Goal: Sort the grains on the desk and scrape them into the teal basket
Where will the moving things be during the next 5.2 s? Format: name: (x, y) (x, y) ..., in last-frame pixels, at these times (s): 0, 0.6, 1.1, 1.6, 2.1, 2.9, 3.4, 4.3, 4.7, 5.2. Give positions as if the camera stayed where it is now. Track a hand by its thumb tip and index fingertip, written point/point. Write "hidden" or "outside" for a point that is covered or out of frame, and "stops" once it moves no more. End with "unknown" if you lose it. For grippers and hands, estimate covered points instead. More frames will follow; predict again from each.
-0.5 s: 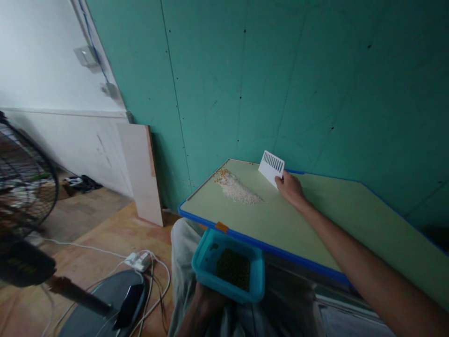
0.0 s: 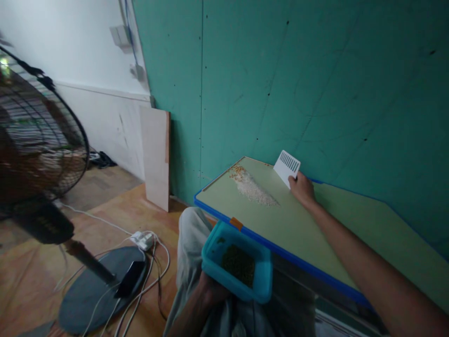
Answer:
white slotted plastic scraper: (286, 168) (279, 163) (277, 163) (276, 164) (254, 158) (254, 159) (253, 160) stops
left hand: (225, 249)/(236, 258) (224, 247)/(239, 251) (223, 245)/(239, 246) (226, 247)/(239, 249) (223, 247)/(236, 254) (224, 251)/(241, 256) (223, 251)/(238, 250) stops
right hand: (291, 177)/(290, 177) (281, 171)/(280, 172) (281, 171)/(279, 173) (276, 173)/(273, 174) (261, 168)/(260, 172) (265, 170)/(263, 169) stops

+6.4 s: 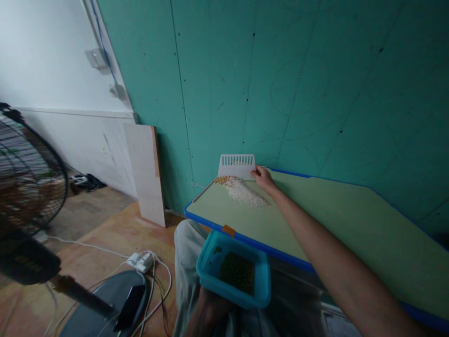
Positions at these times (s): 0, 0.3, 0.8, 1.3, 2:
left hand: (220, 259)/(238, 262) (221, 260)/(235, 260) (220, 258)/(236, 255) stops

